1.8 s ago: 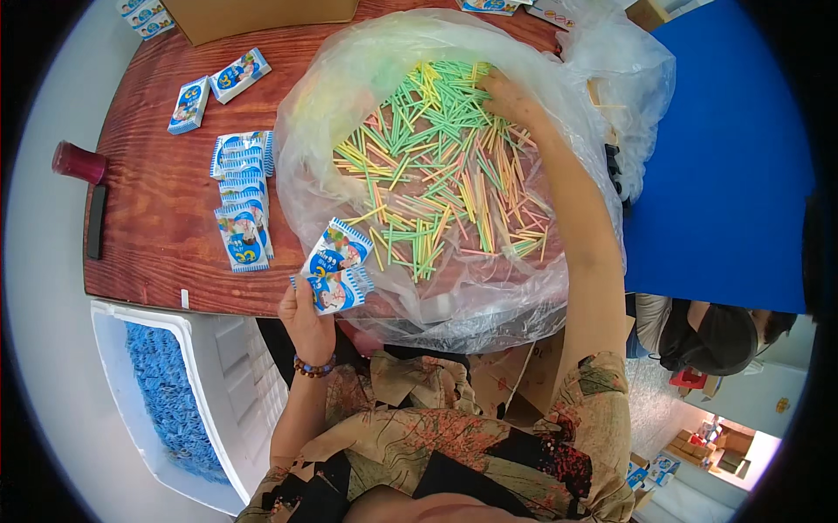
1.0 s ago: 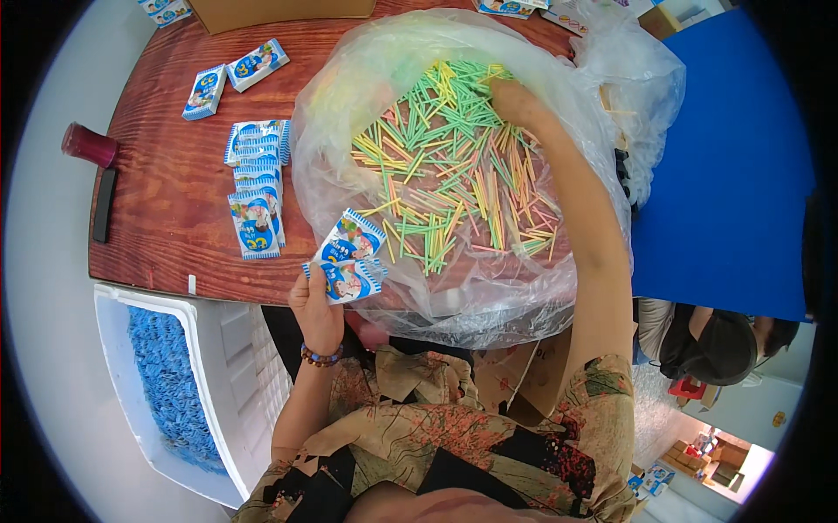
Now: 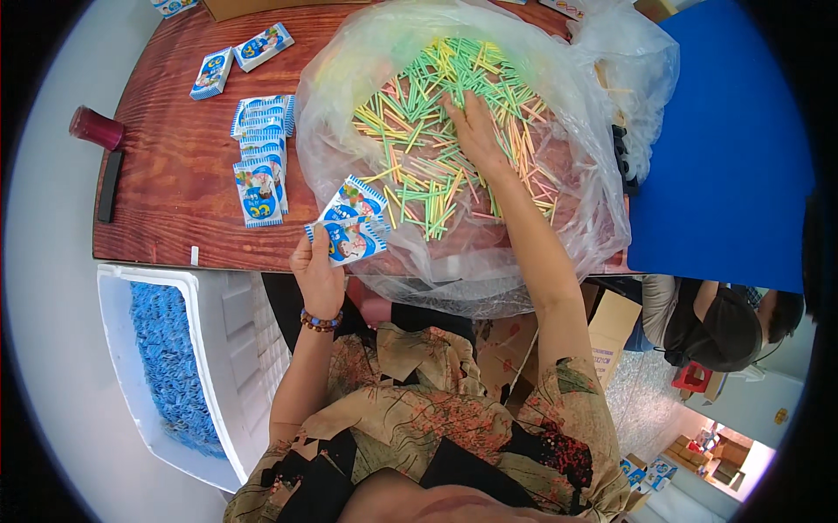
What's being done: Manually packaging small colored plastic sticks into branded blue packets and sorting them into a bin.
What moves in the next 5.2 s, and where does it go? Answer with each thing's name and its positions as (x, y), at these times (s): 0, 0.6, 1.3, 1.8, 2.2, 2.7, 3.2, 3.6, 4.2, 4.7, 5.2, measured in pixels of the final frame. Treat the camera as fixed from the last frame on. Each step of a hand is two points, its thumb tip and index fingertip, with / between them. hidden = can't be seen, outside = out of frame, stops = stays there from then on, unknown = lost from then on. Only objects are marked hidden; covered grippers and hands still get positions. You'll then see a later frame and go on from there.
blue and white branded packet: (352, 239) (352, 209) (354, 209) (357, 204) (351, 200) (346, 208) (341, 204) (344, 206) (322, 200) (288, 194) (275, 223)
bunch of green plastic sticks: (456, 99) (430, 159) (383, 192) (386, 187) hidden hidden hidden hidden hidden hidden hidden
few yellow and green plastic sticks: hidden hidden hidden hidden hidden (399, 134) (413, 132) (411, 158) hidden hidden hidden
left hand: (315, 232)/(333, 228) (314, 205)/(338, 204) (316, 206)/(337, 200) (320, 201)/(340, 193) (316, 199)/(337, 188) (309, 212)/(330, 200) (310, 210)/(329, 198) (312, 208)/(330, 197) (298, 208)/(315, 191) (243, 233)/(257, 202) (280, 221)/(274, 203)
right hand: (453, 103)/(453, 100) (434, 147)/(410, 145) (399, 175)/(369, 167) (402, 173)/(372, 142) (382, 185)/(366, 149) (430, 136)/(421, 132) (432, 134)/(430, 130) (416, 157)/(415, 157) (349, 199)/(350, 181) (324, 204)/(315, 198) (285, 204)/(286, 206)

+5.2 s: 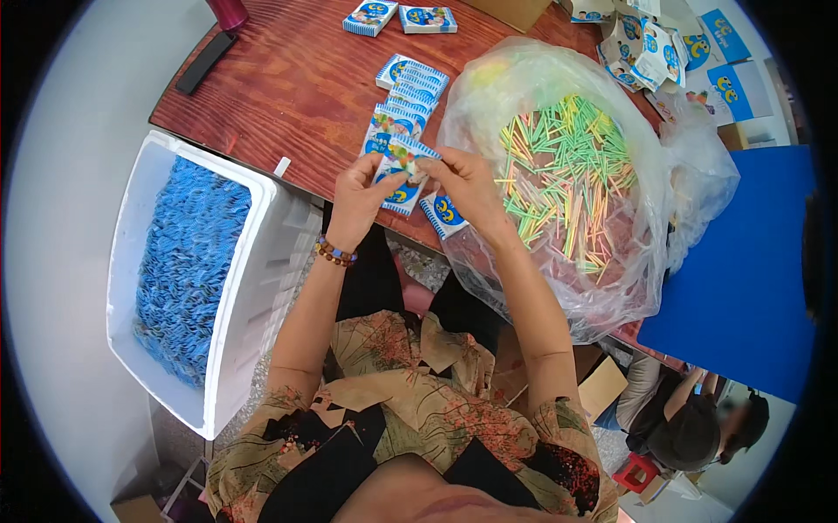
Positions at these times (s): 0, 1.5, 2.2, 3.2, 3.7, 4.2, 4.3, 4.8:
blue and white branded packet: (403, 174) (384, 153) stops
blue and white branded packet: (445, 212) (441, 191) (433, 196) (439, 212) (421, 246) (418, 252) (419, 251) (430, 242)
left hand: (403, 176)/(400, 157) (434, 194)/(424, 185) (438, 190)/(440, 187) (443, 200)/(455, 202) (426, 220)/(430, 223) (426, 225)/(430, 224) (429, 224)/(434, 224) (435, 220)/(437, 221)
right hand: (422, 163)/(417, 165) (476, 188)/(481, 181) (479, 198)/(474, 199) (511, 240)/(501, 220) (598, 119)/(603, 120) (592, 117)/(590, 116) (597, 114)/(596, 119) (613, 132)/(612, 129)

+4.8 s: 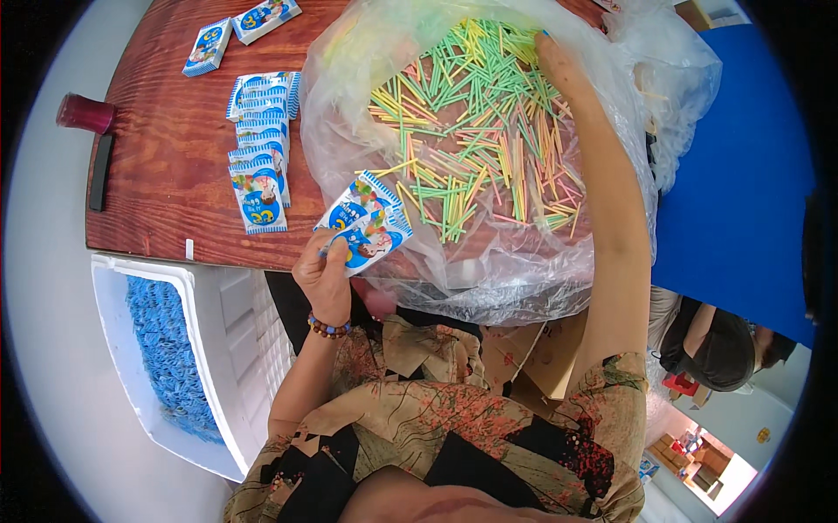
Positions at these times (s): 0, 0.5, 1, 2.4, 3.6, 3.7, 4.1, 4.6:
blue and white branded packet: (372, 241) (345, 226) (358, 213) (366, 192) (347, 191) (343, 188) (324, 172) (296, 188)
bunch of mostly yellow plastic sticks: (528, 54) (504, 84) (441, 180) (389, 182) hidden hidden hidden hidden
left hand: (340, 242)/(344, 242) (313, 231)/(328, 228) (322, 219)/(340, 213) (329, 197)/(343, 188) (317, 191)/(329, 179) (318, 189)/(329, 178) (296, 182)/(311, 165) (269, 199)/(283, 174)
right hand: (541, 42)/(538, 38) (497, 81)/(479, 88) (434, 178)/(410, 152) (404, 171)/(368, 128) (352, 203)/(367, 136) (354, 199)/(367, 129) (351, 172)/(353, 107) (331, 191)/(322, 181)

